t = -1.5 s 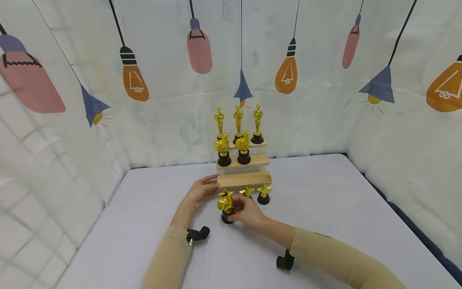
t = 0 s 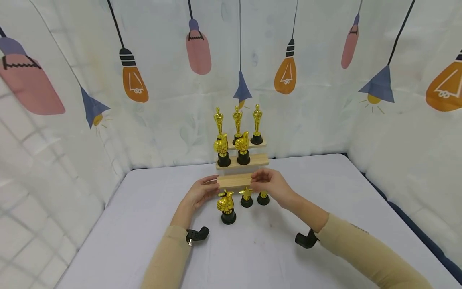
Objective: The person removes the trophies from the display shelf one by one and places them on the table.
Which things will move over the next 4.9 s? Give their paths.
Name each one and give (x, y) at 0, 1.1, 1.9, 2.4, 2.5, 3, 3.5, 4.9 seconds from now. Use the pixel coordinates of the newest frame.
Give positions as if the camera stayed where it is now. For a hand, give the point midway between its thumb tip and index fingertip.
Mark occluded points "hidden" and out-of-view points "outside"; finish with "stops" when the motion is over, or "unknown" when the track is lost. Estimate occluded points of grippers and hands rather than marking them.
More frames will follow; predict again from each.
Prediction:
gold thumbs-up trophy: (243, 149) (243, 149) (243, 149) (242, 150) (242, 150) (244, 151) (246, 154) (250, 176)
right hand: (245, 183) (246, 156) (239, 152) (237, 153) (237, 153) (237, 155) (239, 158) (244, 182)

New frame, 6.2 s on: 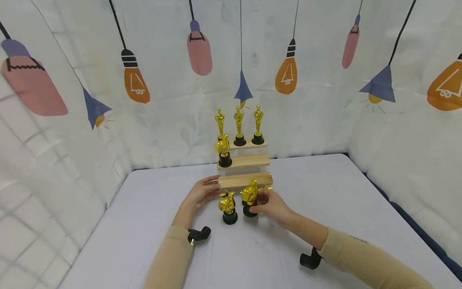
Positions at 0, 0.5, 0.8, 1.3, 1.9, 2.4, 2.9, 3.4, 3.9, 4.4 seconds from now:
right hand: (244, 205) (243, 210) (243, 211) (243, 213) (252, 208) (255, 193) (249, 177) (240, 169) (232, 162) (226, 157)

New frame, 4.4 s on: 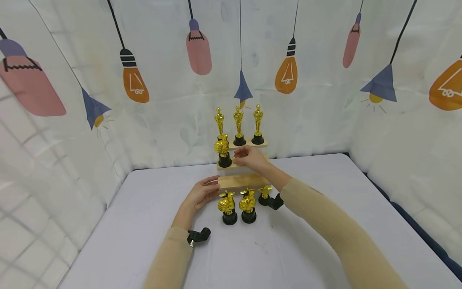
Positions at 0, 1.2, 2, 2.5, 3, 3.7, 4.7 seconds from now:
gold thumbs-up trophy: (223, 152) (223, 151) (226, 153) (230, 154) (238, 158) (253, 167) (266, 180)
right hand: (226, 157) (218, 155) (220, 157) (223, 158) (232, 162) (248, 173) (260, 187)

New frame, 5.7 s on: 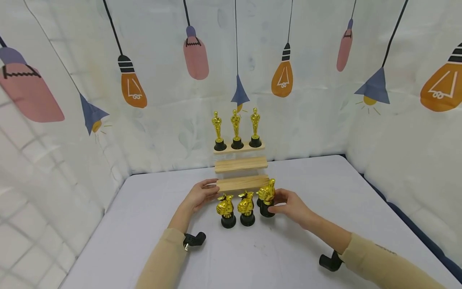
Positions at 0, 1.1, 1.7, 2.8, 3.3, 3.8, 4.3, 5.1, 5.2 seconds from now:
right hand: (262, 205) (261, 214) (264, 214) (269, 154) (262, 144) (257, 138) (253, 135) (249, 136) (248, 136)

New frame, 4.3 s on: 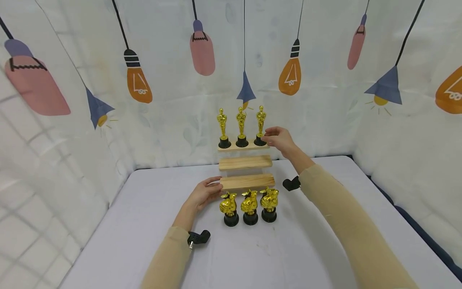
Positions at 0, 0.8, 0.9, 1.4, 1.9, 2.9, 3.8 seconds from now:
gold Oscar-style statuette: (261, 127) (261, 127) (261, 127) (261, 127) (262, 129) (265, 134) (269, 147)
right hand: (258, 133) (254, 134) (254, 134) (254, 136) (255, 138) (258, 145) (262, 158)

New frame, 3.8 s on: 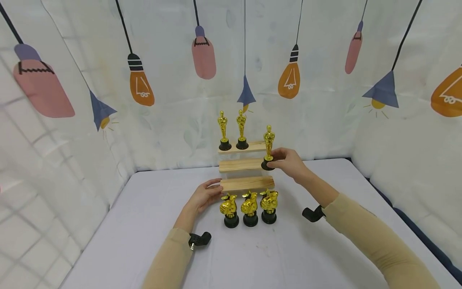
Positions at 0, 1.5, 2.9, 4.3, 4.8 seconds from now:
gold Oscar-style statuette: (269, 149) (266, 160) (249, 189) (235, 219) (233, 227)
right hand: (262, 160) (260, 173) (242, 204) (229, 233) (227, 240)

